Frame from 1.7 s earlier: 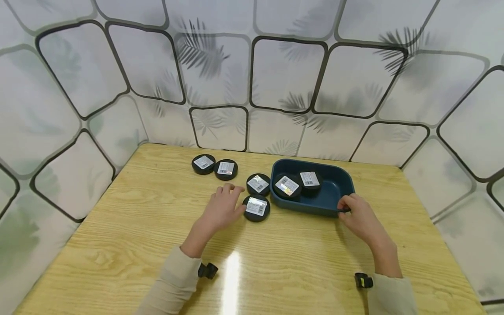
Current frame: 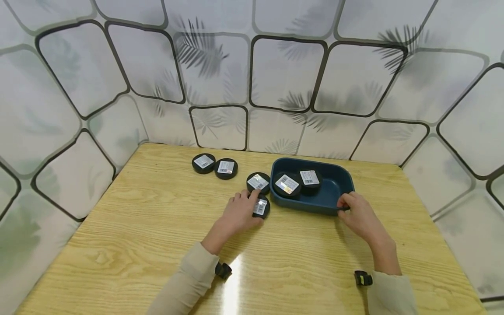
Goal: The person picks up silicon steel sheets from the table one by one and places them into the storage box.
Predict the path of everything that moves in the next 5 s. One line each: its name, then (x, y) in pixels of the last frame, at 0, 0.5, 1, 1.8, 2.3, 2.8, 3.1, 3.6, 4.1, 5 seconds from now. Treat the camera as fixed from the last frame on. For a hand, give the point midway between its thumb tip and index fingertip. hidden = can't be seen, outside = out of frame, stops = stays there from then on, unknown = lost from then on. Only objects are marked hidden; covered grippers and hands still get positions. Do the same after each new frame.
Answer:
black round disc with white label: (259, 207) (256, 204) (254, 186) (288, 168) (305, 167) (313, 170) (312, 174) stops
left hand: (261, 204) (257, 200) (255, 182) (290, 164) (306, 164) (314, 169) (314, 171) (315, 173) (311, 174) (274, 163)

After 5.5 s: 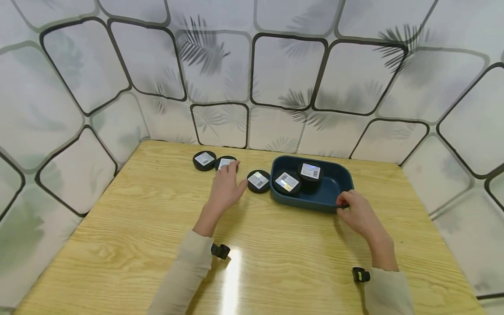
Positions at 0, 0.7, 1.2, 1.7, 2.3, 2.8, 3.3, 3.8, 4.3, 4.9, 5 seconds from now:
left hand: (242, 170) (224, 171) (221, 174) (220, 175) (229, 176) (255, 183) (261, 184) (260, 181) (261, 178) (255, 182) (254, 184)

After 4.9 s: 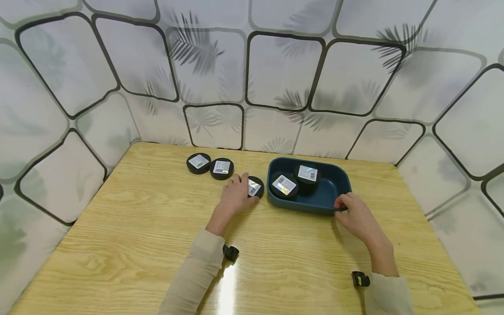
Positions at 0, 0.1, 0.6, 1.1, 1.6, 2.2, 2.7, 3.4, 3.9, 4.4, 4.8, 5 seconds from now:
black round disc with white label: (253, 187) (252, 189) (251, 191) (247, 200) (246, 205) (239, 201) (236, 192) (262, 180) (296, 180) (320, 187) (332, 190) (335, 191)
left hand: (252, 185) (250, 187) (251, 188) (248, 200) (245, 207) (238, 202) (236, 193) (264, 180) (296, 178) (320, 185) (332, 189) (336, 190)
right hand: (335, 211) (335, 211) (335, 211) (335, 210) (335, 210) (335, 210) (335, 210) (334, 211) (339, 206) (345, 204) (350, 205) (350, 207)

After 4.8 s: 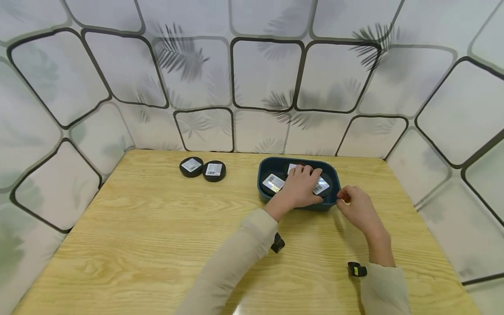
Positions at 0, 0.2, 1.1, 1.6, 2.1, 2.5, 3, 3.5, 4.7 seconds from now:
black round disc with white label: (320, 186) (323, 186) (322, 192) (321, 195) (316, 196) stops
left hand: (321, 184) (325, 185) (323, 191) (320, 192) (317, 187) (289, 178) (258, 180) (237, 178) (211, 173)

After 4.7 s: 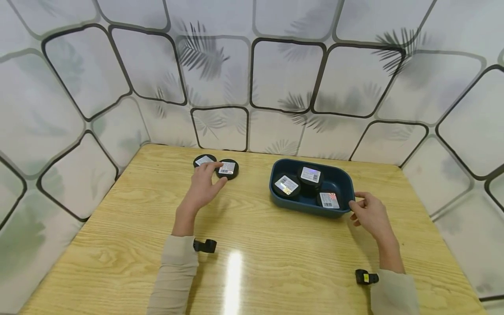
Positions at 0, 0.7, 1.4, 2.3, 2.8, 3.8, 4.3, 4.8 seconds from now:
black round disc with white label: (227, 169) (227, 169) (227, 169) (228, 168) (230, 169) (235, 182) (233, 193) (232, 195)
left hand: (225, 171) (224, 172) (225, 168) (231, 160) (231, 168) (236, 182) (234, 193) (233, 194)

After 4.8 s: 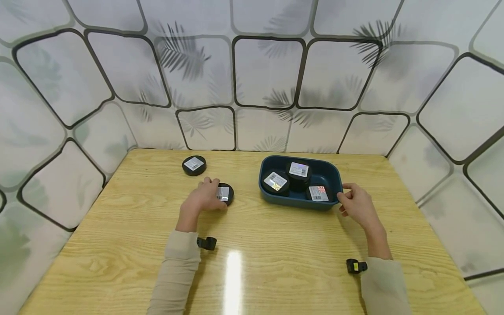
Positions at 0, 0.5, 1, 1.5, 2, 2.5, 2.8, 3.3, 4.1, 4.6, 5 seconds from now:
black round disc with white label: (223, 194) (228, 182) (258, 173) (296, 179) (319, 184) (323, 186) (319, 188) stops
left hand: (223, 193) (230, 180) (260, 172) (298, 178) (321, 183) (325, 185) (321, 188) (321, 191) (302, 178) (272, 185) (255, 185)

